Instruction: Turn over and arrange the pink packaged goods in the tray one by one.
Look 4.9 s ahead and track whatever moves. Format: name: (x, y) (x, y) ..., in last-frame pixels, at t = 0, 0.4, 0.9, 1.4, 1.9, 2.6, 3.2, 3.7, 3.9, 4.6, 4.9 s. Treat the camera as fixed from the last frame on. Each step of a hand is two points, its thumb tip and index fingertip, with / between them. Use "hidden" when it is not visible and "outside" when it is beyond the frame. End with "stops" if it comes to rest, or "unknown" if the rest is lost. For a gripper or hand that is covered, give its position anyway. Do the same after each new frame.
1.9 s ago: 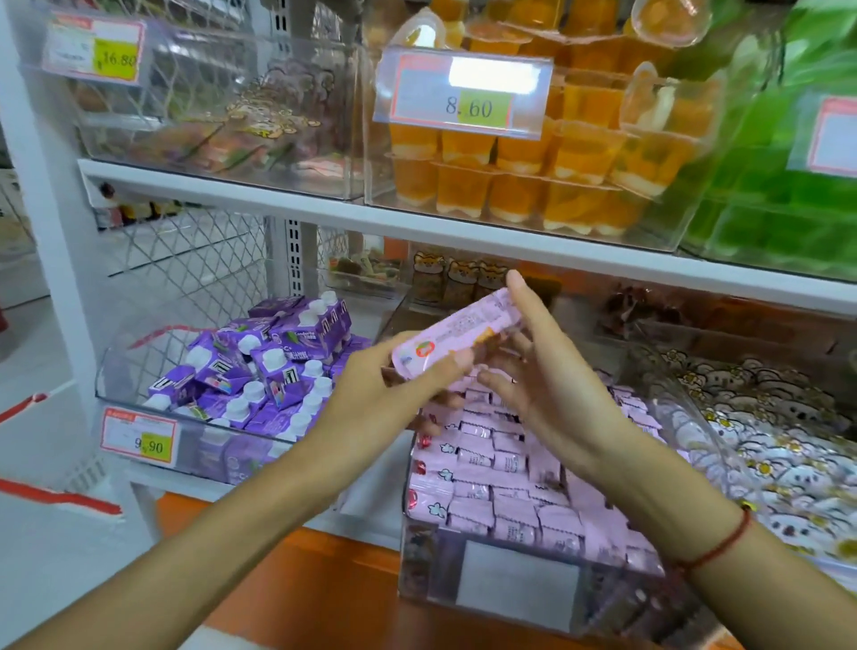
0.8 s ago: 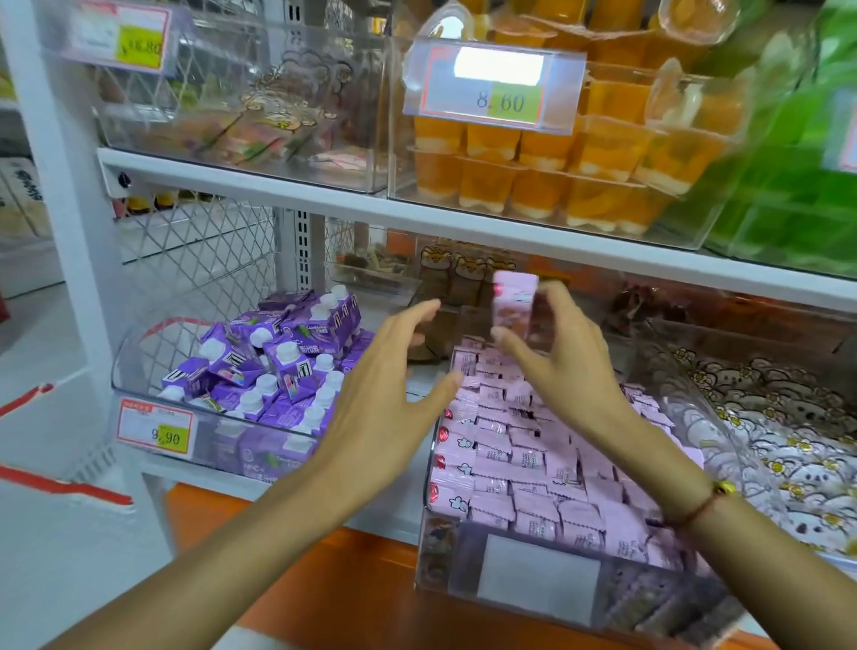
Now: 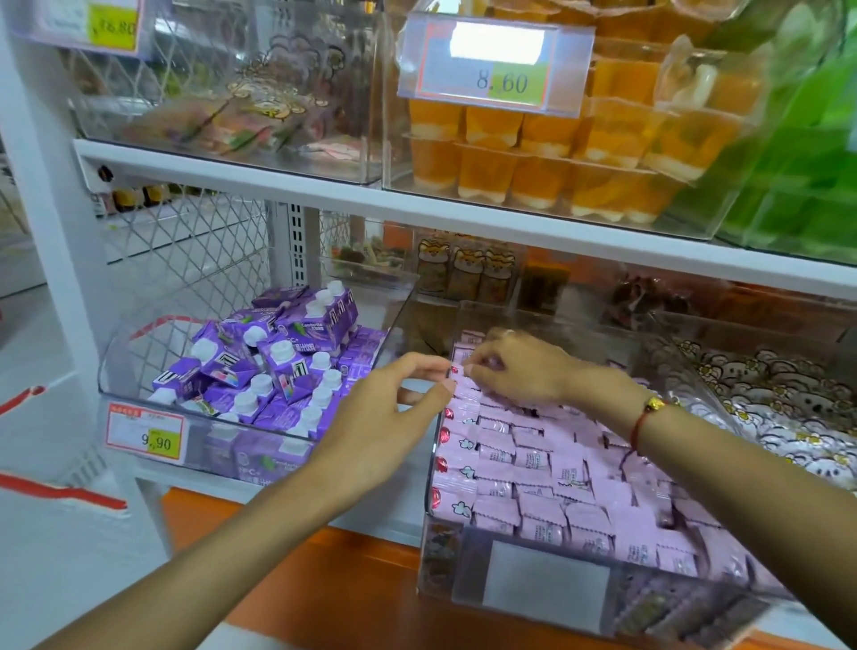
pink snack packet: hidden (470, 353) (470, 348) (499, 314) (470, 355) (539, 309) (471, 331) (469, 353) hidden hidden hidden
pink snack packet: hidden hidden hidden hidden hidden hidden hidden hidden (471, 340) (502, 290) (483, 344)
left hand: (453, 379)/(460, 361) (454, 379)/(461, 363) (453, 379)/(460, 362) (451, 372)/(444, 338) (480, 377)/(477, 335) (448, 375)/(433, 333) (456, 385)/(460, 370) (456, 387)/(459, 374) (456, 384)/(463, 373) (449, 368)/(445, 346) (495, 393)/(487, 309)
right hand: (465, 365)/(468, 374) (461, 352)/(463, 338) (462, 350)/(466, 345) (538, 279)/(525, 284) (528, 324)/(504, 334) (519, 324)/(535, 305) (466, 331)/(476, 311) (473, 326)/(476, 345) (467, 336)/(467, 329) (531, 269)/(534, 263) (541, 314)/(517, 322)

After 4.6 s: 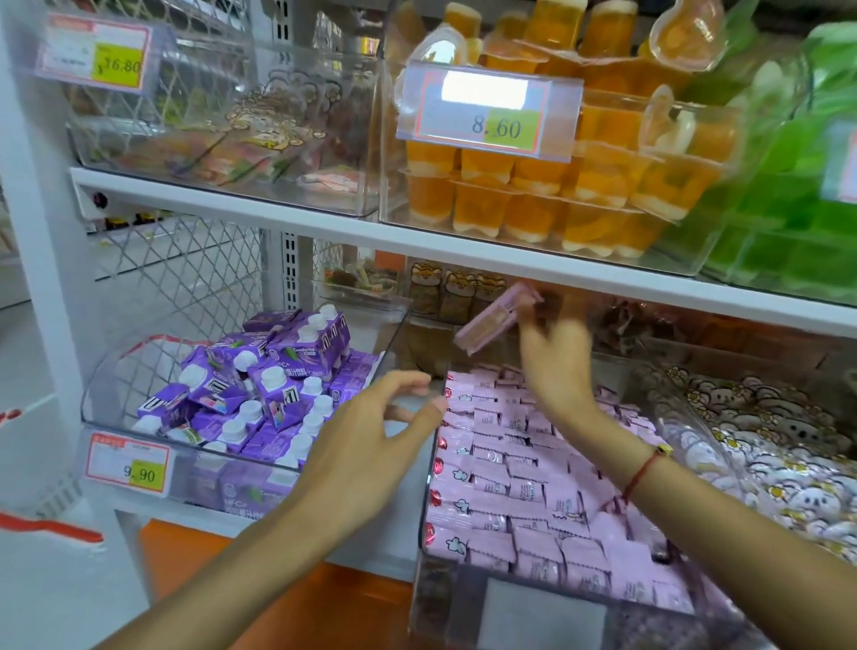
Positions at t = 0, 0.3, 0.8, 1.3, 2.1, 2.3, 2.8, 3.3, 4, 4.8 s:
pink snack packet: (495, 318) (477, 375) (450, 408) (519, 343) (462, 365) (459, 364) (460, 368) hidden hidden hidden
pink snack packet: hidden hidden hidden hidden hidden hidden hidden (501, 561) (499, 551) (513, 462)
left hand: (444, 398)/(439, 376) (491, 427)/(482, 341) (455, 367)/(470, 381) (445, 417)/(455, 387) (444, 415)/(462, 396) (446, 415)/(462, 392) (449, 428)/(450, 387) (519, 582)/(526, 540) (520, 530)/(509, 517) (497, 394)/(491, 398)
right hand: (524, 298)/(526, 292) (535, 345)/(511, 352) (461, 433)/(454, 342) (509, 345)/(524, 337) (458, 359)/(454, 363) (468, 356)/(461, 348) (473, 367)/(461, 340) (549, 577)/(509, 488) (531, 533)/(511, 503) (576, 508)/(543, 445)

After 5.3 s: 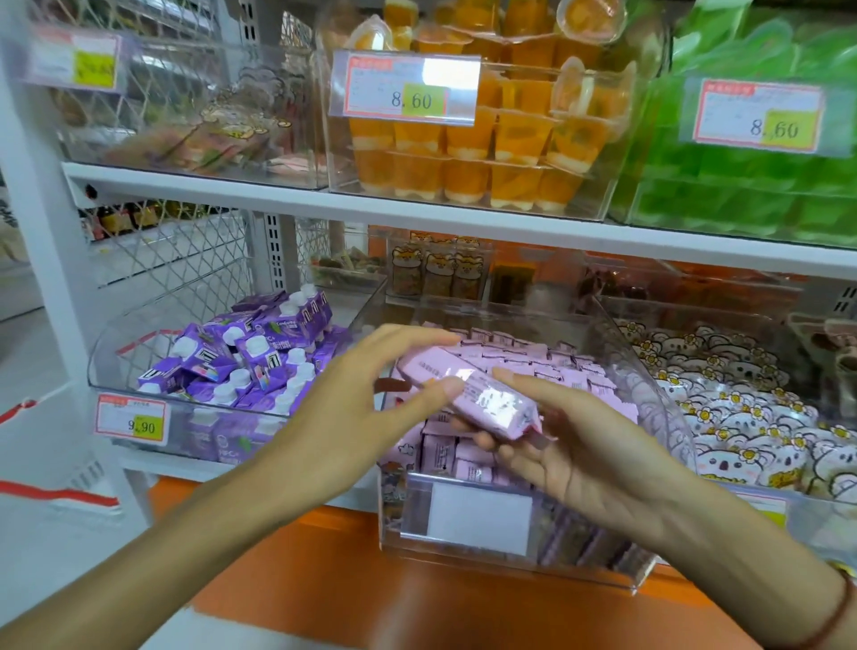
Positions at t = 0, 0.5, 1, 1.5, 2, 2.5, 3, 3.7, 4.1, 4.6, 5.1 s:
pink snack packet: (471, 391) (462, 390) (479, 374) (437, 451) (432, 455) (434, 462) stops
pink snack packet: hidden hidden hidden hidden hidden hidden (435, 422) (470, 360) (429, 384) (416, 348) (428, 391)
left hand: (459, 386)/(465, 342) (430, 345)/(448, 394) (455, 413)/(464, 374) (429, 438)/(446, 398) unknown
right hand: (498, 379)/(461, 394) (521, 355)/(483, 390) (481, 386)/(502, 329) (433, 465)/(441, 439) (454, 515)/(441, 429) (443, 426)/(441, 413) (426, 397)/(436, 405) (531, 329)/(506, 340) (469, 368)/(468, 308) (446, 401)/(458, 353) (449, 442)/(448, 411)

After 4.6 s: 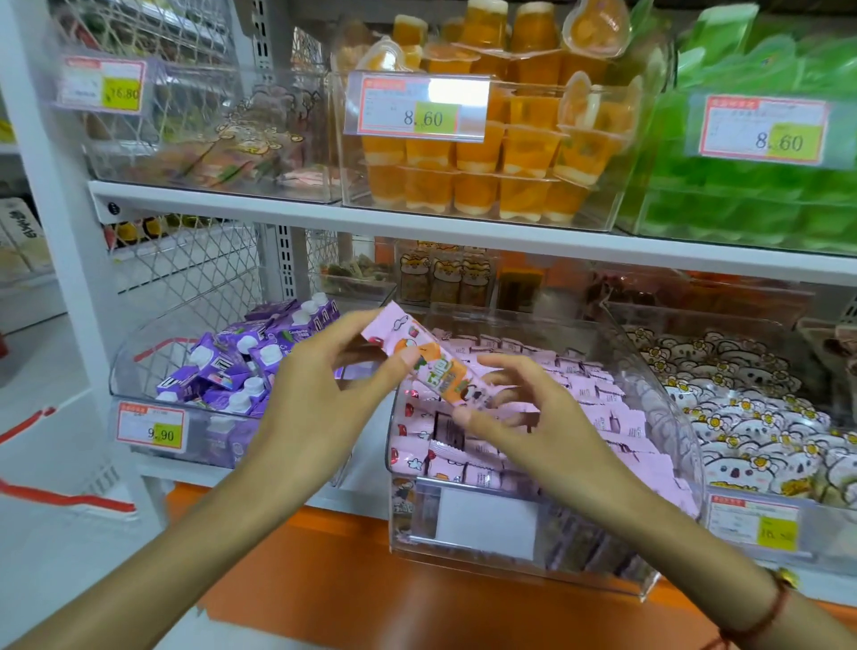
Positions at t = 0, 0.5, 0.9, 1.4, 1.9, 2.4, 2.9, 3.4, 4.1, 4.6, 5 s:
pink snack packet: (428, 358) (441, 400) (457, 439) (448, 448) hidden hidden hidden hidden hidden hidden hidden
pink snack packet: hidden hidden hidden hidden (453, 415) (455, 339) (485, 364) (492, 358) (465, 373) (456, 424) hidden
left hand: (420, 353)/(421, 321) (444, 386)/(451, 351) (471, 434)/(468, 424) (460, 402)/(471, 382) (469, 385)/(459, 385) (427, 276)/(429, 287) (450, 354)/(453, 319) (449, 358)/(449, 371) (434, 380)/(456, 324) (447, 411)/(467, 412) (466, 382)/(471, 372)
right hand: (458, 409)/(469, 362) (461, 449)/(459, 419) (469, 449)/(466, 419) (476, 447)/(466, 406) (469, 442)/(465, 414) (474, 425)/(471, 385) (524, 349)/(495, 374) (528, 356)/(500, 353) (458, 380)/(473, 356) (488, 426)/(477, 402) (475, 429)/(463, 397)

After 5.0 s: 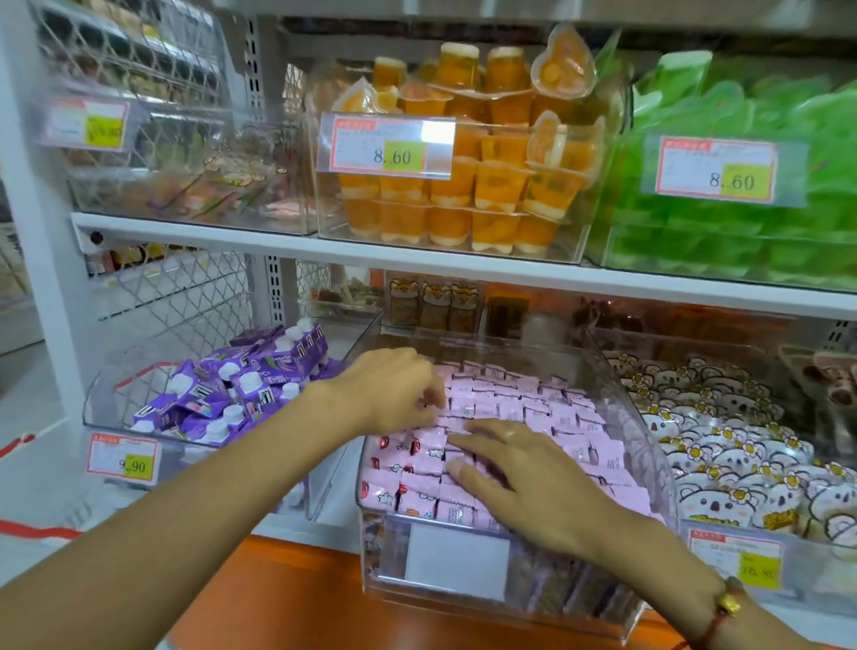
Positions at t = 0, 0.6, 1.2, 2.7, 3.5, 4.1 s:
pink snack packet: (434, 415) (433, 418) (404, 375) (454, 357) (432, 426) hidden
left hand: (443, 410)/(450, 399) (444, 388)/(440, 391) (350, 319)/(364, 329) (462, 361)/(464, 293) (436, 420)/(443, 407) (434, 391)/(449, 387)
right hand: (448, 459)/(440, 425) (443, 463)/(426, 435) (450, 432)/(465, 416) (460, 388)/(482, 329) (459, 455)/(462, 413) (451, 451)/(437, 409)

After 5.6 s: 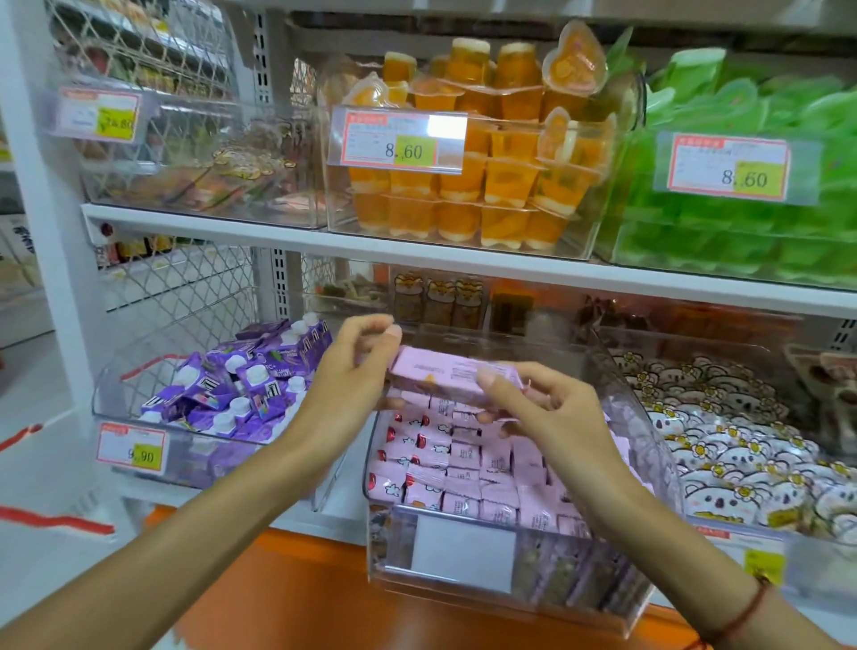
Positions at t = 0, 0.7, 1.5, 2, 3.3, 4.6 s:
pink snack packet: (453, 375) (478, 370) (445, 372) (446, 410) hidden hidden
pink snack packet: hidden hidden hidden hidden (430, 387) (409, 393)
left hand: (393, 326)/(403, 325) (450, 386)/(458, 372) (449, 366)/(442, 351) (438, 398)/(460, 404) (364, 399)/(368, 368) (410, 367)/(416, 389)
right hand: (476, 382)/(472, 371) (488, 374)/(492, 349) (471, 423)/(466, 402) (470, 426)/(464, 401) (419, 394)/(426, 383) (408, 411)/(405, 366)

